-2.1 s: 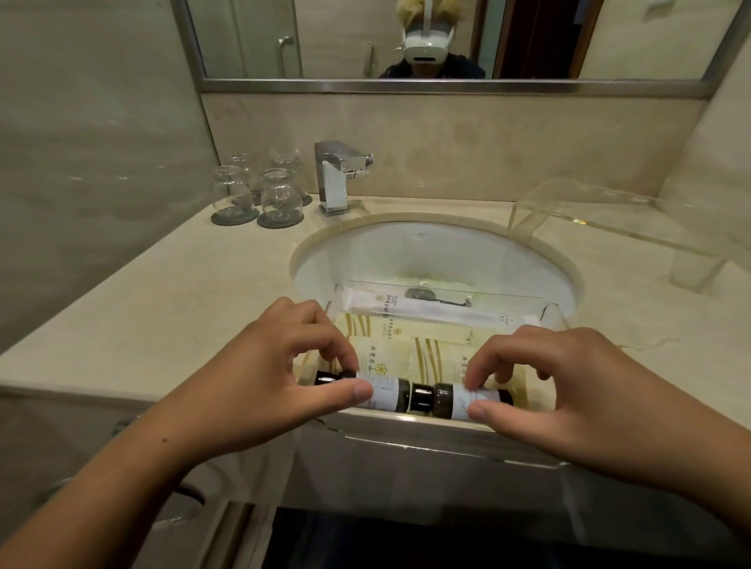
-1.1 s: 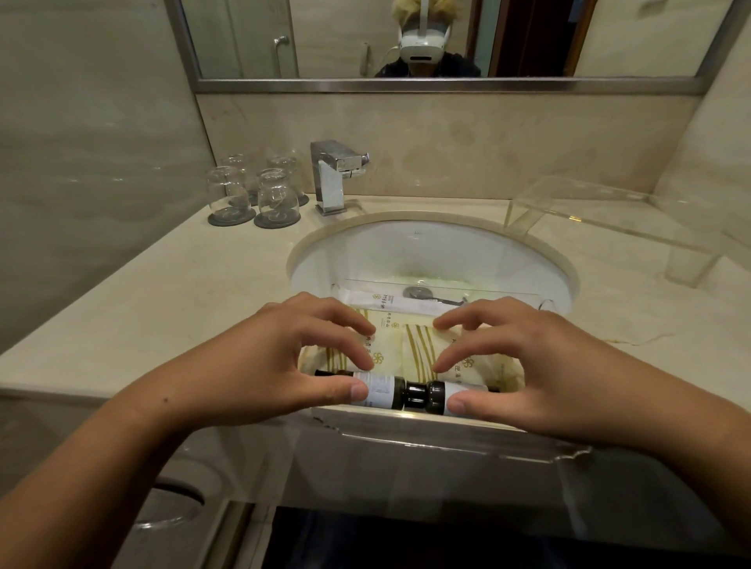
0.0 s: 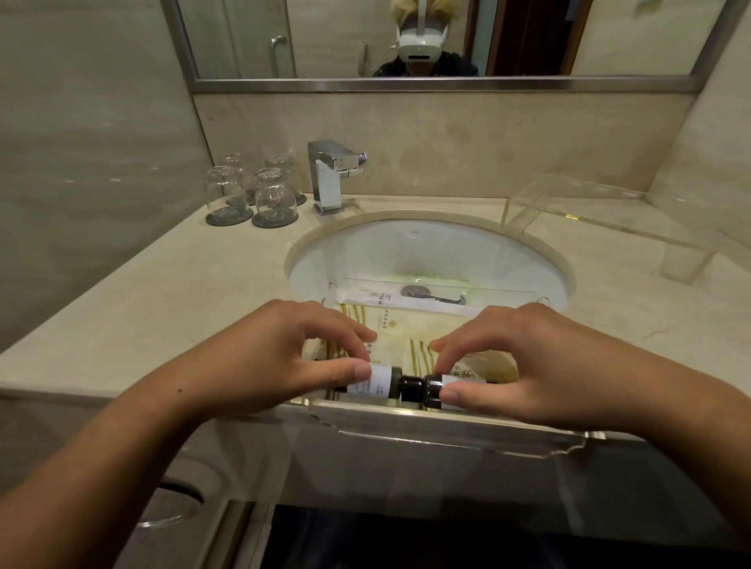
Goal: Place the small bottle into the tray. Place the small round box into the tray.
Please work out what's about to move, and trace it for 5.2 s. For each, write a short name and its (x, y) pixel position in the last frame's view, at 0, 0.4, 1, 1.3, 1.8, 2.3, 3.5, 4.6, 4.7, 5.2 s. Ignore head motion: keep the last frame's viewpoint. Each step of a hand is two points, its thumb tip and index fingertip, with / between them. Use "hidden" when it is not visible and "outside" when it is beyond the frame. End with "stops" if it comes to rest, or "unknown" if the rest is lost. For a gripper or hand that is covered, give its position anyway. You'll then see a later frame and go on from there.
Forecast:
small round white box: hidden hidden hidden hidden hidden (365, 286) (360, 299) (431, 249) (447, 267) (507, 329)
small round white box: hidden hidden hidden hidden (364, 288) (364, 288) (383, 299) (503, 253) (528, 290) (557, 387)
left hand: (371, 372)/(376, 364) (371, 366)/(381, 360) (368, 382)/(375, 368) (368, 346)/(377, 339) (378, 231)/(388, 243) (370, 272)/(378, 267) (364, 314)/(351, 299) (443, 270)/(456, 230) (459, 287)/(474, 245) (517, 349)/(538, 310)
right hand: (443, 393)/(433, 377) (445, 372)/(429, 368) (445, 397)/(437, 382) (451, 358)/(437, 341) (454, 249)/(447, 254) (414, 293)/(409, 289) (380, 321)/(375, 302) (497, 289)/(485, 254) (518, 327)/(505, 285) (544, 417)/(516, 367)

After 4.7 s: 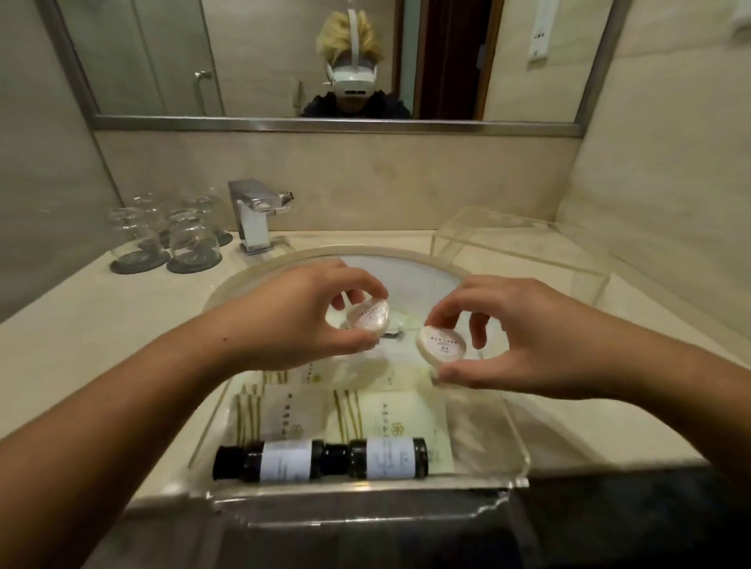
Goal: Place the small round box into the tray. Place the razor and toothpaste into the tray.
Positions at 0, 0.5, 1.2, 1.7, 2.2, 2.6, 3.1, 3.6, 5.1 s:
small round white box: (368, 317) (433, 375) (460, 401) stops
small round white box: (441, 345) (479, 441) (473, 448) (468, 447) (472, 451) stops
dark blue razor: (393, 334) (393, 334) (393, 334) (393, 334) (393, 334) (393, 334) (393, 334) (375, 333) (384, 278)
small white toothpaste tube: (361, 339) (361, 339) (361, 339) (361, 339) (361, 339) (361, 339) (361, 339) (364, 338) (300, 278)
left hand: (381, 337)/(395, 291) (444, 398)/(462, 352) (468, 418)/(472, 398) (463, 416)/(472, 399) (432, 338)/(442, 323) (340, 294)/(348, 289) (348, 316)/(352, 309) (353, 340)/(356, 330) (292, 295)/(292, 280)
right hand: (439, 379)/(426, 333) (472, 475)/(444, 418) (464, 456)/(473, 420) (455, 457)/(485, 436) (458, 336)/(464, 335) (421, 292)/(426, 297) (377, 315)/(376, 313) (374, 335)/(369, 331) (385, 282)/(395, 274)

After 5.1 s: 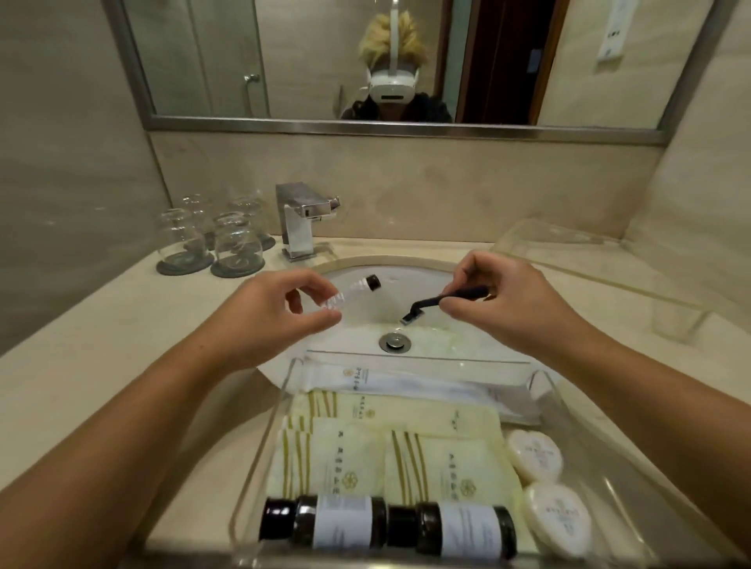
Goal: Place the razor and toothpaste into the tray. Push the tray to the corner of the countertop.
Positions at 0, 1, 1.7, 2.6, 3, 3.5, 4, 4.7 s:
small dark bottle with white label: (326, 520) (326, 520) (326, 520) (326, 520) (326, 520) (326, 520) (326, 520) (350, 484)
small dark bottle with white label: (454, 529) (454, 529) (454, 529) (454, 529) (454, 529) (454, 529) (454, 529) (472, 510)
small round white box: (534, 455) (534, 455) (534, 455) (534, 455) (534, 455) (534, 455) (534, 455) (561, 452)
small round white box: (559, 519) (559, 519) (559, 519) (559, 519) (559, 519) (559, 519) (559, 519) (584, 513)
dark blue razor: (446, 300) (343, 439) (355, 418) (349, 410) (344, 409) (346, 414) (345, 428) (388, 410)
small white toothpaste tube: (351, 293) (308, 420) (328, 429) (346, 420) (349, 419) (349, 419) (346, 449) (387, 427)
clear acrylic tray with packets: (425, 460) (425, 460) (425, 460) (425, 460) (425, 460) (425, 460) (425, 460) (428, 416)
left hand: (341, 313)/(341, 295) (286, 446)/(291, 418) (312, 448)/(315, 416) (311, 425)/(323, 390) (314, 413)/(326, 388) (306, 403)/(330, 381) outside/(292, 409) (396, 554)/(344, 391)
right hand: (445, 304)/(457, 295) (370, 443)/(358, 438) (392, 425)/(376, 407) (362, 423)/(346, 396) (356, 423)/(339, 391) (354, 432)/(342, 405) (486, 519)/(489, 392) outside/(551, 417)

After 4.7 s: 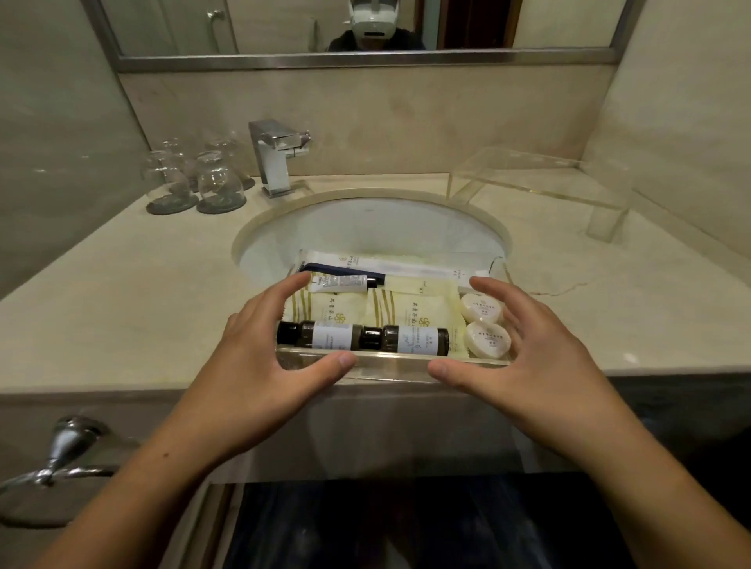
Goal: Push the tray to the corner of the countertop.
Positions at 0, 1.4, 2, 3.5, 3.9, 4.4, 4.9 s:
small dark bottle with white label: (322, 336) (473, 225) (477, 218) (488, 185) (495, 184) (499, 182) (510, 184)
small dark bottle with white label: (407, 340) (519, 237) (520, 231) (536, 198) (540, 192) (547, 189) (557, 187)
small round white box: (481, 309) (591, 229) (590, 225) hidden hidden hidden hidden
small round white box: (488, 339) (584, 246) (581, 242) hidden hidden hidden hidden
dark blue razor: (341, 271) (493, 186) (499, 181) (507, 161) (507, 158) stops
small white toothpaste tube: (341, 283) (494, 194) (498, 188) (507, 167) (508, 163) (509, 162) (514, 163)
clear acrylic tray with packets: (397, 314) (525, 223) (527, 219) (532, 187) (534, 181) (536, 180) (542, 180)
left hand: (349, 358)/(311, 266) (487, 193)/(465, 176) (487, 180)/(476, 171) (501, 191)/(459, 159) (495, 181)/(469, 166) (482, 179)/(471, 167) (487, 180)/(479, 169)
right hand: (429, 374)/(465, 273) (535, 244)/(583, 201) (535, 238)/(583, 197) (553, 202)/(583, 181) (561, 195)/(586, 178) (522, 206)/(575, 181) (534, 185)/(596, 182)

